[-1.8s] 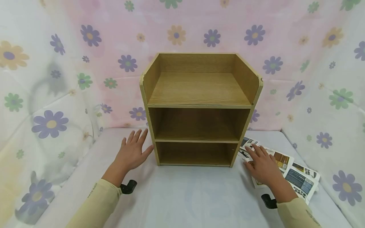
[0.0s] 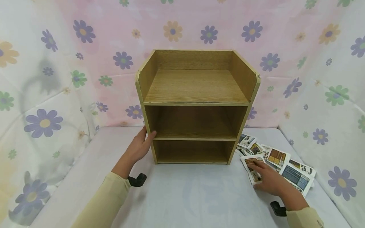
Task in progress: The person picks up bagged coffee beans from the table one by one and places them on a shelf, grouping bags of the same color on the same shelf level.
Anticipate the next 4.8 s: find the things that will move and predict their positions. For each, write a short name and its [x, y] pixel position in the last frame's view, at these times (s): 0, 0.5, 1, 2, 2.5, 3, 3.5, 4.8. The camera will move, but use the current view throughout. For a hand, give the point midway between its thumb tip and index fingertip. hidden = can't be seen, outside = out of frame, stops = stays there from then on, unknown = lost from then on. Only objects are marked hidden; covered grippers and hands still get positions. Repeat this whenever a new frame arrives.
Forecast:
brown and white coffee bag: [255, 169] [255, 169] [254, 169] [256, 163] [260, 157] [260, 153] [257, 149] [248, 123]
right hand: [246, 176] [247, 175] [245, 176] [248, 164] [255, 158] [259, 152] [257, 147] [253, 122]

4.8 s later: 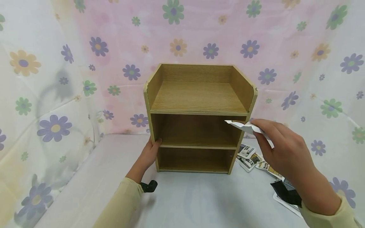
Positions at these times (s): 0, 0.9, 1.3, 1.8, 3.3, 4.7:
brown and white coffee bag: [245, 127] [232, 111] [226, 110] [223, 109] [218, 97] [220, 98]
right hand: [250, 128] [235, 113] [226, 111] [220, 111] [210, 100] [228, 114]

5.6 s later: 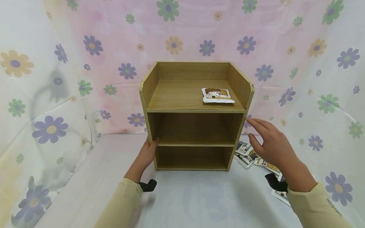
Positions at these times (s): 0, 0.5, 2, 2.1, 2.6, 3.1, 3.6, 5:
right hand: [245, 127] [250, 135] [239, 155] [239, 156] [237, 161] [237, 161] [235, 160] [244, 157]

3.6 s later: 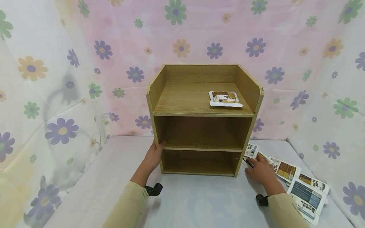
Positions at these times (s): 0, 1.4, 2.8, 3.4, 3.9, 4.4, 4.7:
brown and white coffee bag: [254, 162] [260, 161] [264, 162] [265, 161] [264, 161] [259, 160] [254, 160]
right hand: [243, 165] [253, 162] [261, 158] [260, 157] [259, 156] [257, 156] [253, 154]

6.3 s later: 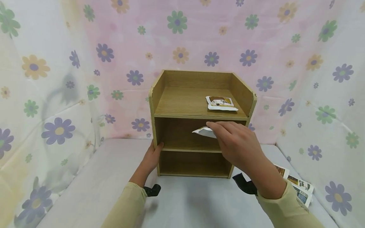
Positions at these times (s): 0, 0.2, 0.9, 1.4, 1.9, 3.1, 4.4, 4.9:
brown and white coffee bag: [208, 132] [204, 128] [195, 114] [189, 111] [184, 111] [181, 105] [180, 102] [181, 101]
right hand: [208, 129] [203, 125] [195, 110] [184, 108] [179, 109] [173, 109] [172, 104] [176, 110]

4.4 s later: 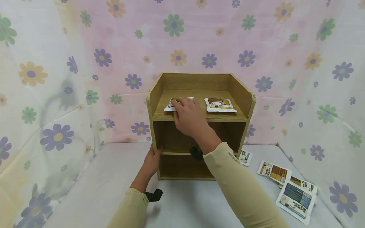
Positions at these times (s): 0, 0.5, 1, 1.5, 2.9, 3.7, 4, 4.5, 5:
right hand: [170, 106] [174, 113] [183, 122] [200, 131] [236, 155] [251, 171] [254, 178] [265, 184] [276, 200]

